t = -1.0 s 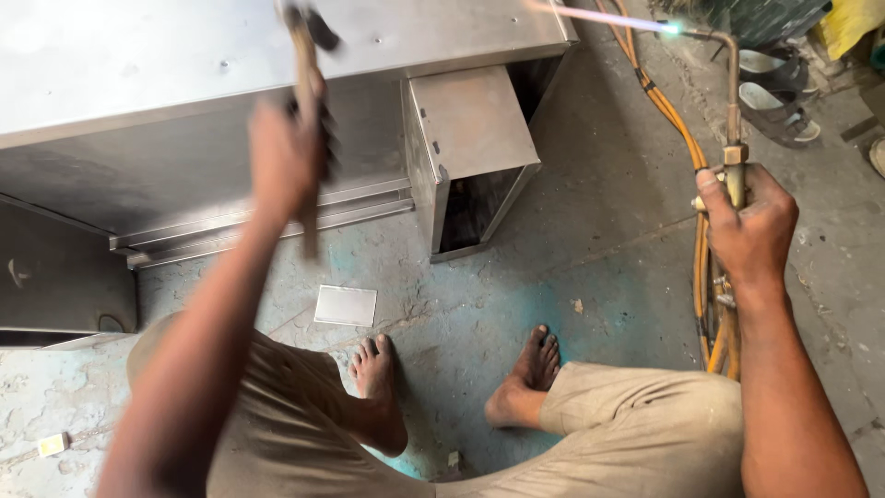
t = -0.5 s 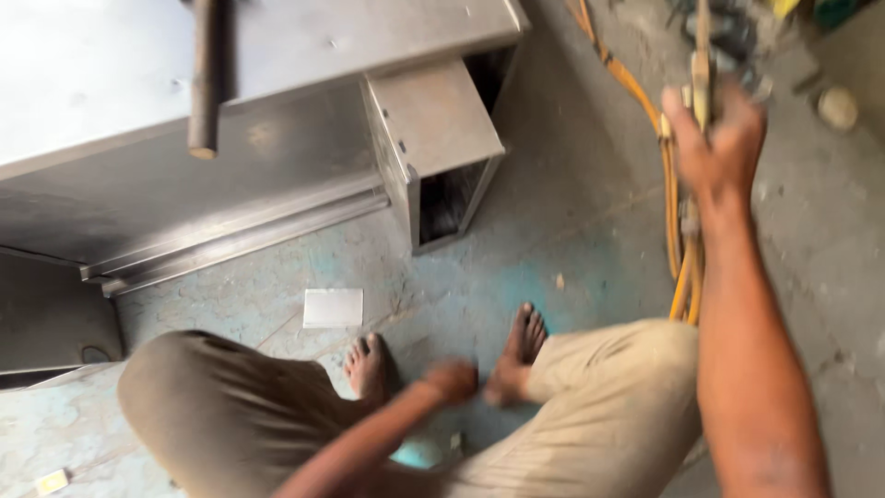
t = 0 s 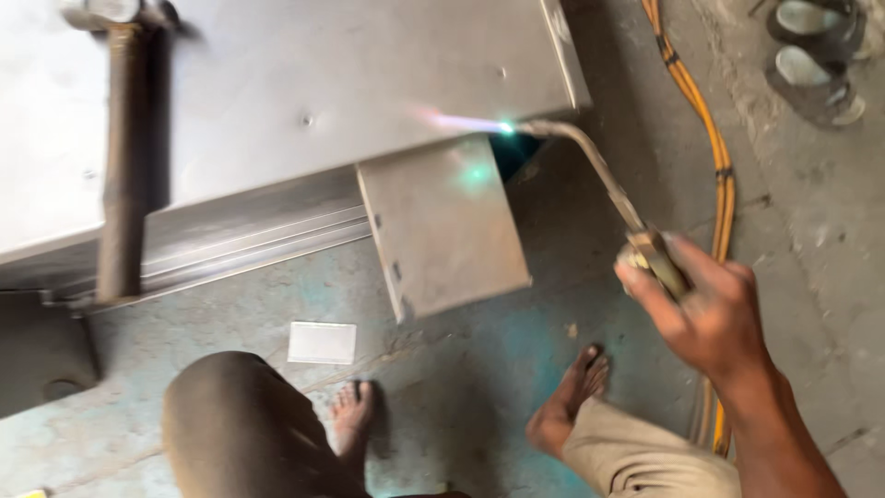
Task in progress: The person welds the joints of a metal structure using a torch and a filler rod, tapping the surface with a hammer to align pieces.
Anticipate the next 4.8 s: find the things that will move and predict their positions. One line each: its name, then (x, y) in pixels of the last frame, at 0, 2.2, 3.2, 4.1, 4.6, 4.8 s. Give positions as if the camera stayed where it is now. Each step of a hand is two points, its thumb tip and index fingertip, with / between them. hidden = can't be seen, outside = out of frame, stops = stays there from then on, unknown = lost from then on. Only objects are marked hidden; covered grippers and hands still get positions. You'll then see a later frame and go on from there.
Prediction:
gas welding torch: (646, 246) (638, 190) (636, 212) stops
thin metal filler rod: hidden outside (340, 277) (362, 278) stops
left hand: (443, 436)/(428, 436) outside (392, 246)/(407, 202) (393, 253)/(420, 203) stops
right hand: (628, 270)/(639, 250) (626, 210)/(639, 189) (626, 230)/(638, 204) stops

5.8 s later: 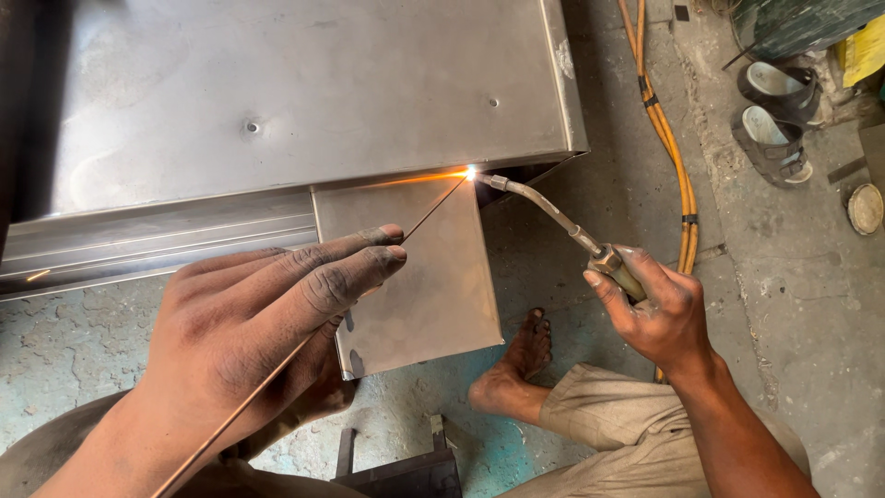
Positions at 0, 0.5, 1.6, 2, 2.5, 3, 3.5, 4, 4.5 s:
left hand: (332, 309)/(384, 249) (334, 306)/(391, 245) (326, 305)/(392, 246) (331, 299)/(391, 245) (333, 292)/(396, 246) (346, 283)/(398, 242) (357, 280)/(402, 243) (361, 279)/(406, 242) (375, 284)/(404, 247)

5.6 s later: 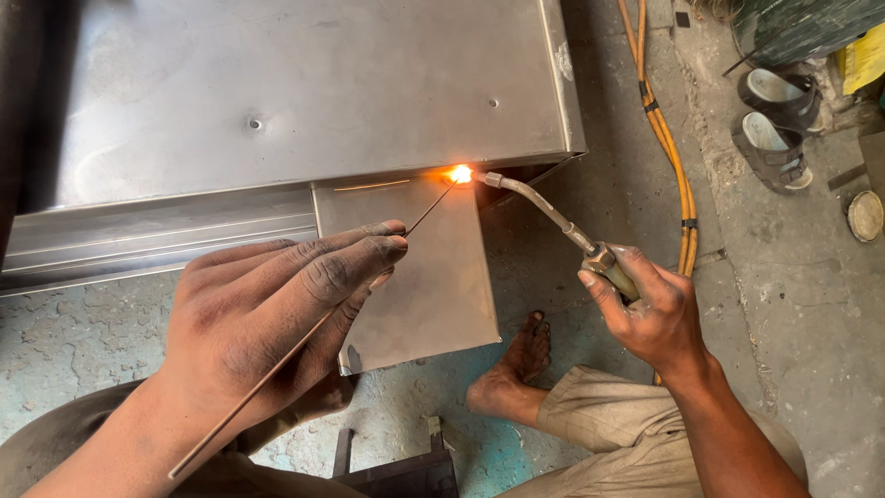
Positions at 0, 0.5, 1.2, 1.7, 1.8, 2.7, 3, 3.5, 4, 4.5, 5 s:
gas welding torch: (599, 257) (597, 260) (598, 258) (597, 259) (597, 259) (629, 250) outside outside hidden outside outside
wooden-handled hammer: (15, 131) (15, 131) (15, 131) (15, 131) (15, 131) (15, 131) (15, 131) (15, 131) (15, 131) outside (416, 373)
thin metal filler rod: (314, 329) (316, 322) (326, 311) (329, 309) (332, 308) (307, 296) (327, 213) (323, 459) outside outside outside
left hand: (370, 279)/(395, 241) (373, 274)/(392, 240) (373, 272)/(400, 236) (373, 272)/(400, 236) (376, 273)/(400, 236) (365, 258)/(388, 227) (302, 283)/(328, 173) (433, 440)/(488, 369) outside outside outside
right hand: (587, 277)/(599, 255) (586, 278)/(597, 255) (586, 277)/(597, 253) (584, 279)/(595, 255) (583, 279)/(596, 254) (612, 264)/(618, 251) (835, 239)/(844, 230) unknown

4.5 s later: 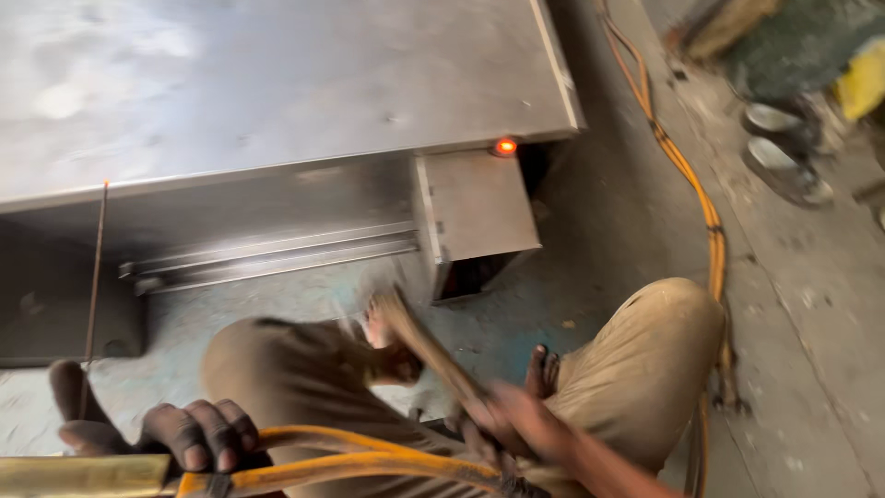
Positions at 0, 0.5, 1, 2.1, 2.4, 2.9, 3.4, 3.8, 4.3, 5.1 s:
gas welding torch: (62, 477) (177, 327) (154, 329) (145, 316) (204, 271) (508, 205) (802, 130) (629, 202) (620, 234) (616, 234)
wooden-handled hammer: (436, 360) (485, 291) (492, 276) (593, 331) (534, 73) outside outside outside hidden hidden
thin metal filler rod: (93, 318) (234, 261) (213, 286) (223, 287) (357, 260) (567, 219) (383, 126) (414, 180) (429, 186) (436, 183)
left hand: (122, 434)/(133, 371) (195, 348)/(207, 297) (192, 338)/(205, 290) (210, 321)/(209, 269) (293, 297)/(318, 286) (544, 277)/(552, 264) (374, 139)/(374, 122) (451, 164)/(463, 140) (449, 180)/(466, 152) (452, 178)/(466, 153)
right hand: (487, 382)/(453, 428) (480, 319)/(473, 318) (471, 290)/(484, 303) (629, 400)/(632, 359) (567, 117)/(585, 102) (493, 248)/(505, 226) (761, 149)/(786, 161) (623, 212)/(629, 194) (617, 248)/(624, 225) (612, 247)/(619, 224)

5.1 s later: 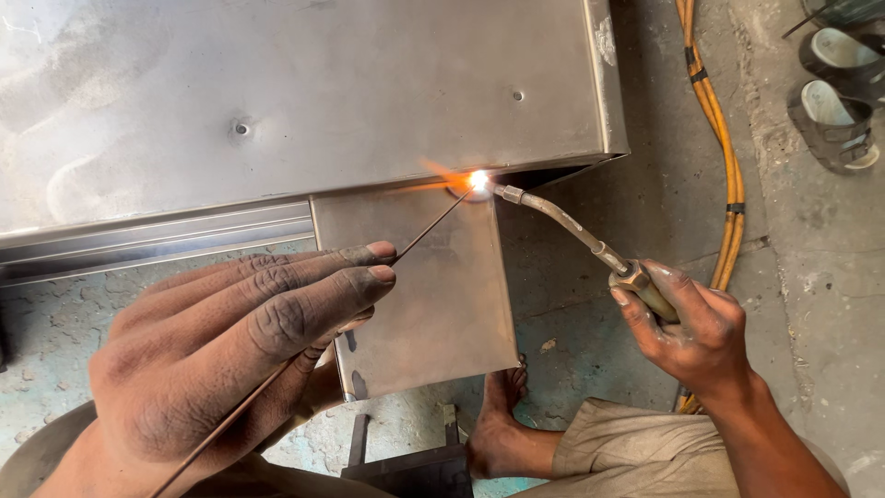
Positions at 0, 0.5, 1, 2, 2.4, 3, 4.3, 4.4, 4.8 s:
thin metal filler rod: (304, 350) (300, 356) (295, 361) (282, 356) (280, 361) (280, 358) (311, 353) stops
left hand: (349, 314)/(376, 268) (344, 318)/(375, 274) (346, 318)/(373, 273) (353, 304)/(374, 259) (352, 302)/(372, 259) (348, 297)/(372, 258) (357, 322)/(364, 277) (352, 327)/(364, 278) (354, 330)/(366, 285)

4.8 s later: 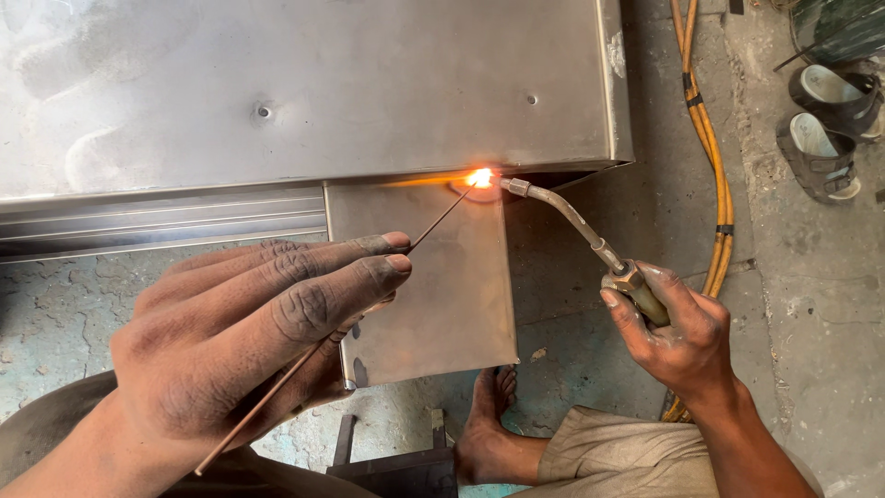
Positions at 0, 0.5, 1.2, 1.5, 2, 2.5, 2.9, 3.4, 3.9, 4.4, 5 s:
gas welding torch: (624, 275) (624, 275) (622, 276) (624, 277) (623, 277) (623, 276) (623, 275) (621, 274) (649, 266) (635, 198) (561, 243)
thin metal filler rod: (332, 332) (351, 310) (351, 322) (360, 316) (359, 311) (366, 308) (367, 303) (362, 299) (251, 235) hidden (106, 289)
left hand: (375, 311)/(393, 265) (374, 291)/(400, 247) (373, 312)/(401, 257) (374, 303)/(411, 254) (364, 299)/(409, 251) (375, 311)/(414, 249) (372, 304)/(409, 249) (376, 288)/(404, 253) (247, 241)/(232, 228) unknown
right hand: (610, 297)/(628, 267) (609, 297)/(626, 269) (608, 297)/(624, 266) (608, 298)/(627, 267) (608, 300)/(625, 269) (608, 298)/(625, 267) (608, 298)/(624, 267) (605, 295)/(621, 265) (633, 279)/(649, 262) (626, 211)/(659, 166) (569, 267)/(571, 230)

